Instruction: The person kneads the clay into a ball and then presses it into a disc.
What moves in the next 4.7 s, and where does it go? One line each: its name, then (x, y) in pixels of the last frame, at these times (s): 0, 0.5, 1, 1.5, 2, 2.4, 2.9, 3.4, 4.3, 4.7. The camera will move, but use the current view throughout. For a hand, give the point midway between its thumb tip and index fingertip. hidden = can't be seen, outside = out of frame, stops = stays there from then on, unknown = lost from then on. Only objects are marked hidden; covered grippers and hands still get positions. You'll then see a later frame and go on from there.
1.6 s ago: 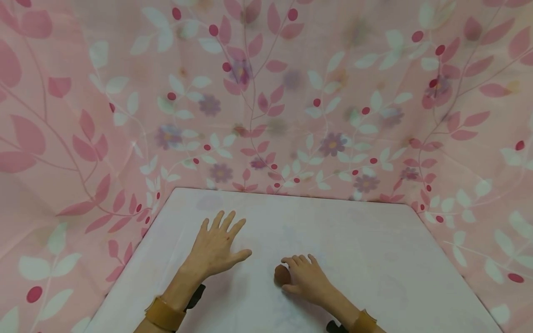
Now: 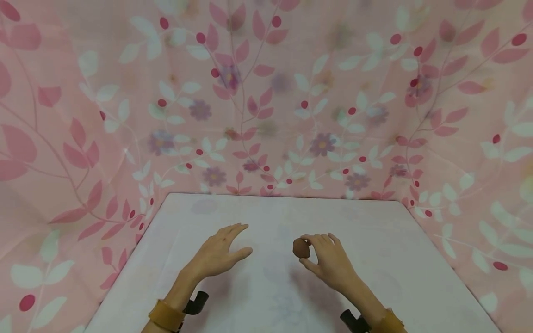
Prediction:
brown clay ball: (301, 247) (299, 242) (297, 237) (287, 242) (278, 248) (275, 251) (273, 255) (272, 257) (264, 252) (270, 248)
left hand: (247, 238) (247, 226) (250, 223) (260, 228) (264, 230) (265, 231) (267, 232) (267, 233) (259, 224) (266, 221)

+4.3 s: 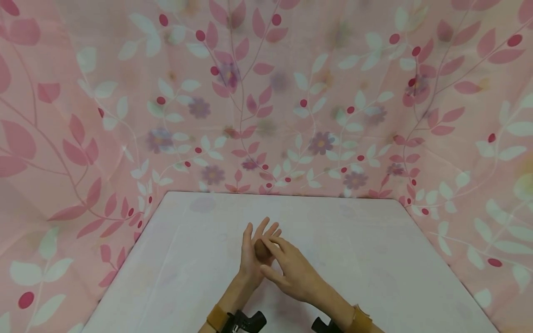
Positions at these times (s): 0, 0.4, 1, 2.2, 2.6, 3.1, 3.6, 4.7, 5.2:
brown clay ball: (263, 249) (270, 245) (278, 240) (294, 241) (290, 241) (280, 242) (271, 247) (280, 249) (283, 248)
left hand: (259, 221) (266, 219) (274, 220) (286, 237) (285, 236) (274, 220) (267, 213) (275, 232) (280, 237)
right hand: (259, 253) (264, 244) (279, 233) (293, 218) (293, 233) (283, 229) (276, 242) (289, 231) (295, 224)

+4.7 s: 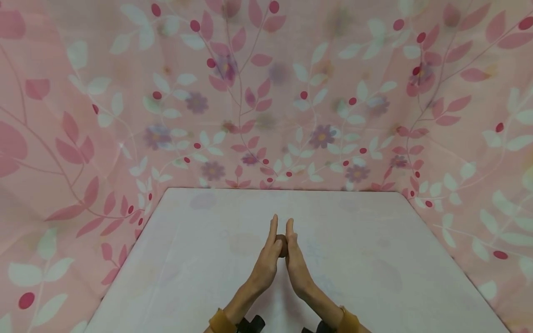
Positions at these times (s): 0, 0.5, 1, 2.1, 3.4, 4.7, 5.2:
left hand: (276, 228) (281, 232) (285, 236) (274, 215) (275, 226) (283, 235) (279, 227)
right hand: (290, 227) (296, 219) (298, 219) (282, 234) (286, 228) (289, 227) (284, 228)

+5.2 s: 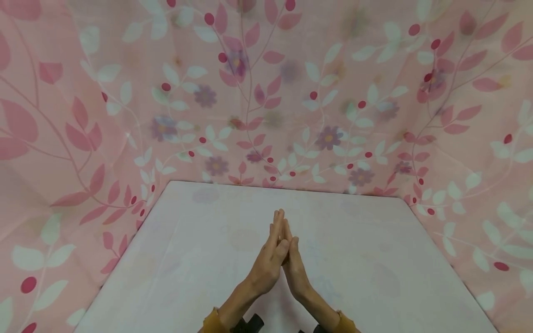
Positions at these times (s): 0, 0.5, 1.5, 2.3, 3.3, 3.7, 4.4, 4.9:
brown clay ball: hidden hidden (294, 254) (292, 250) hidden hidden (279, 254) (283, 254)
left hand: (283, 226) (276, 217) (288, 232) (291, 238) (287, 227) (283, 221) (275, 218) (280, 224)
right hand: (288, 227) (282, 237) (303, 224) (302, 220) (288, 230) (287, 237) (288, 237) (291, 234)

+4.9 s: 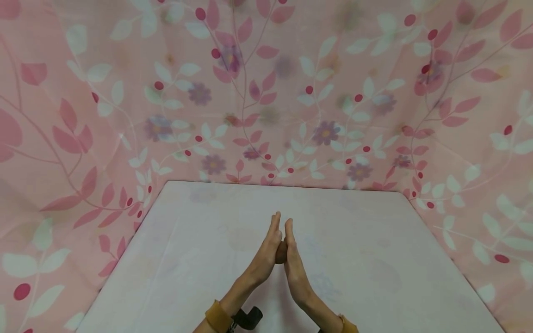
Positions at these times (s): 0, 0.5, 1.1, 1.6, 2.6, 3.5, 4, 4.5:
brown clay ball: (281, 253) (287, 253) (291, 249) (287, 247) (278, 252) (286, 254) (295, 254) (292, 251)
left hand: (278, 222) (283, 229) (288, 235) (286, 231) (276, 216) (282, 226) (292, 235) (290, 233)
right hand: (289, 232) (296, 224) (302, 220) (297, 223) (284, 235) (296, 228) (304, 221) (300, 223)

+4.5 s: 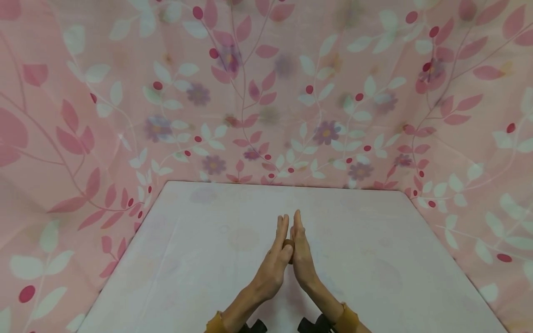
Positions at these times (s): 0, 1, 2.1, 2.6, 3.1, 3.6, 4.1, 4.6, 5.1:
brown clay ball: (289, 249) (277, 254) (281, 249) (289, 251) (291, 253) (291, 255) (282, 256) (279, 253) (273, 253)
left hand: (287, 231) (273, 214) (277, 218) (285, 225) (289, 231) (291, 227) (285, 219) (279, 215) (269, 211)
right hand: (298, 221) (282, 237) (288, 228) (299, 221) (301, 220) (299, 222) (287, 230) (281, 237) (271, 245)

